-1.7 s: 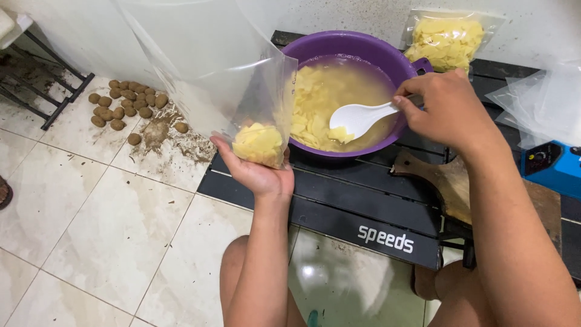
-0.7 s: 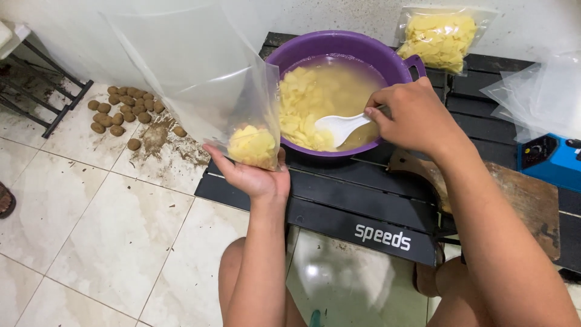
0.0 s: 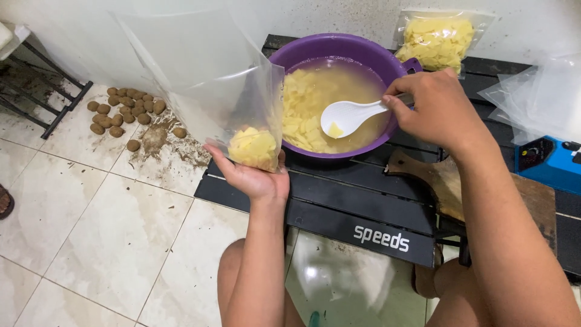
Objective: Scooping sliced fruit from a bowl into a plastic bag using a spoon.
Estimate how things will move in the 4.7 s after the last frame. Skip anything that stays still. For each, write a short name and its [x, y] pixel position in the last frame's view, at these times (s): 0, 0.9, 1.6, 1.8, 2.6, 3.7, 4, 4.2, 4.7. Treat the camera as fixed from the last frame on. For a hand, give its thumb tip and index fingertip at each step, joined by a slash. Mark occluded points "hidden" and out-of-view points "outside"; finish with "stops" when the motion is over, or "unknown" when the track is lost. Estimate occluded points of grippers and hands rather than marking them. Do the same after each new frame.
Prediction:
white plastic spoon: [359, 113] [348, 127] [350, 120] [338, 130] [360, 125] [344, 129] [350, 123] [353, 121] [356, 120]
open clear plastic bag with yellow slices: [221, 91] [224, 91] [237, 90] stops
left hand: [203, 143]/[229, 125] [206, 141]/[234, 121] [209, 142]/[234, 121] [215, 142]/[232, 120] [209, 140]/[244, 122] [213, 140]/[229, 118] [209, 141]/[242, 123] stops
right hand: [386, 100]/[386, 107] [369, 117]/[369, 115] [375, 112]/[374, 110] [355, 123]/[356, 123] [380, 110]/[380, 114] [361, 120]/[361, 119] [371, 112]/[370, 114] [373, 109]/[374, 112] [377, 110]/[380, 112]

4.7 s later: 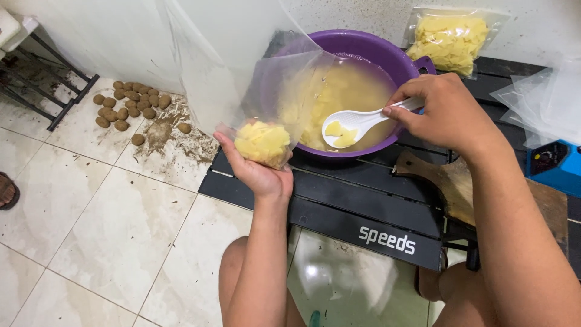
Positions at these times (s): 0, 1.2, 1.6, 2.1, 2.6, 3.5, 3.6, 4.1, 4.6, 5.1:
white plastic spoon: [365, 120] [379, 115] [361, 125] [348, 130] [348, 124] [342, 125] [344, 123] [349, 121] [343, 124] [334, 129]
left hand: [216, 138]/[249, 120] [214, 140]/[255, 121] [214, 142]/[248, 120] [212, 141]/[234, 115] [212, 142]/[232, 117] [219, 139]/[238, 116] [219, 139]/[239, 115] [213, 140]/[231, 116] stops
right hand: [387, 109]/[390, 112] [402, 104]/[403, 108] [376, 119]/[381, 114] [366, 121]/[366, 122] [370, 111]/[372, 116] [364, 120]/[366, 121] [366, 116]/[368, 118] [371, 115]/[373, 112] [366, 115]/[369, 120] [356, 123]/[358, 122]

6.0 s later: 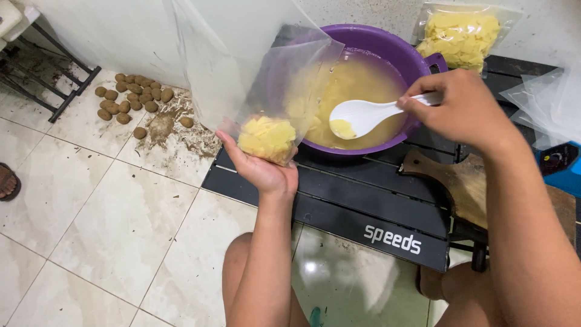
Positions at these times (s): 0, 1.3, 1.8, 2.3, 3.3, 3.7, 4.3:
white plastic spoon: [374, 113] [350, 123] [349, 123] [353, 120] [356, 127] stops
left hand: [219, 134]/[246, 107] [214, 134]/[233, 110] [219, 133]/[237, 112] unknown
right hand: [401, 102]/[398, 105] [370, 120]/[372, 121] [368, 120]/[371, 118] [376, 111]/[377, 114] [374, 117]/[376, 123] [372, 123]/[376, 124] [374, 115]/[374, 119]

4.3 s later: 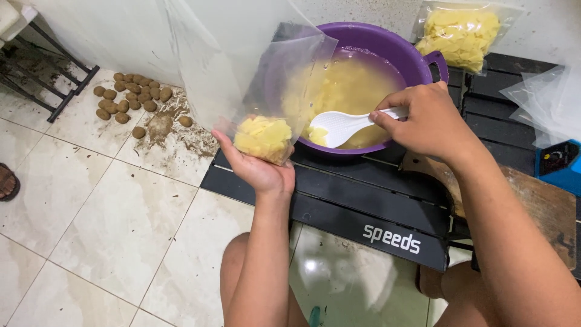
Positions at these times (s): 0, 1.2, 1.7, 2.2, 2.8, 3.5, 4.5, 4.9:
white plastic spoon: [350, 124] [338, 121] [345, 113] [352, 120] [345, 124] [371, 99] [456, 88] [475, 84]
open clear plastic bag with yellow slices: [246, 81] [246, 83] [242, 83] [263, 82] [295, 81] [257, 73] [390, 93] [418, 90]
left hand: [214, 133]/[248, 113] [213, 133]/[234, 110] [207, 133]/[231, 111] [216, 130]/[258, 115] [223, 127]/[256, 120] [218, 118]/[240, 120] [357, 163]/[325, 103] [393, 176]/[347, 103]
right hand: [373, 114]/[373, 118] [357, 116]/[358, 116] [369, 106]/[368, 107] [369, 110]/[368, 116] [363, 116]/[369, 114] [399, 93]/[391, 91] [515, 94]/[517, 45] [564, 38]/[557, 26]

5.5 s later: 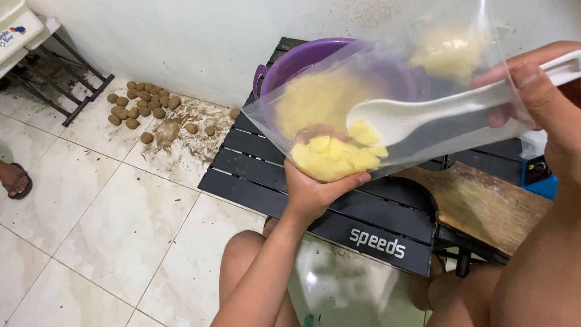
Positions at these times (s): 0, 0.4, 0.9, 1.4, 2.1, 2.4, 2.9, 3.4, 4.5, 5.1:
white plastic spoon: [436, 109] [435, 117] [431, 125] [428, 116] [407, 101] [399, 94] [371, 116] [372, 123] [397, 101] [364, 127]
open clear plastic bag with yellow slices: [386, 104] [390, 105] [387, 107] [388, 109] [277, 84] [257, 77] [268, 84] [272, 85] [282, 82] [284, 83]
left hand: [365, 178]/[333, 133] [371, 175]/[337, 135] [367, 175]/[332, 135] [367, 179]/[334, 139] [299, 136]/[273, 117] [281, 125]/[258, 109] [268, 119]/[267, 118] [265, 120]/[261, 119] [272, 116]/[270, 112] [269, 123]/[269, 119]
right hand: [513, 69]/[478, 82] [527, 92]/[488, 95] [508, 103]/[467, 114] [503, 109]/[467, 114] unknown

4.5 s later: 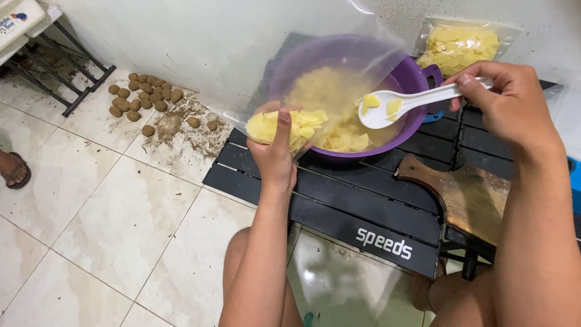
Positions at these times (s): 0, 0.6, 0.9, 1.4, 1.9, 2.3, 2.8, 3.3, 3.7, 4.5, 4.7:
white plastic spoon: [410, 101] [376, 126] [375, 125] [377, 126] [375, 126] [378, 116] [429, 68] [376, 127] [374, 126] [489, 18] [428, 52]
open clear plastic bag with yellow slices: [295, 77] [298, 78] [307, 81] [297, 81] [295, 81] [277, 79] [289, 80] [278, 79] [276, 81] [321, 84] [333, 89]
left hand: [284, 112]/[282, 108] [281, 119]/[279, 115] [288, 120]/[283, 119] [280, 117]/[275, 110] [279, 115]/[276, 112] [268, 114]/[269, 122] [272, 115]/[272, 102] [255, 116]/[264, 103] [255, 115]/[267, 109] [278, 116]/[288, 112] [267, 122]/[295, 104]
right hand: [456, 77]/[445, 91] [409, 103]/[399, 115] [415, 98]/[402, 109] [416, 99]/[403, 108] [414, 102]/[399, 113] [422, 98]/[408, 105] [493, 58]/[483, 62] [415, 104]/[404, 113] [412, 103]/[401, 115] outside/[563, 34] [528, 26]/[506, 32]

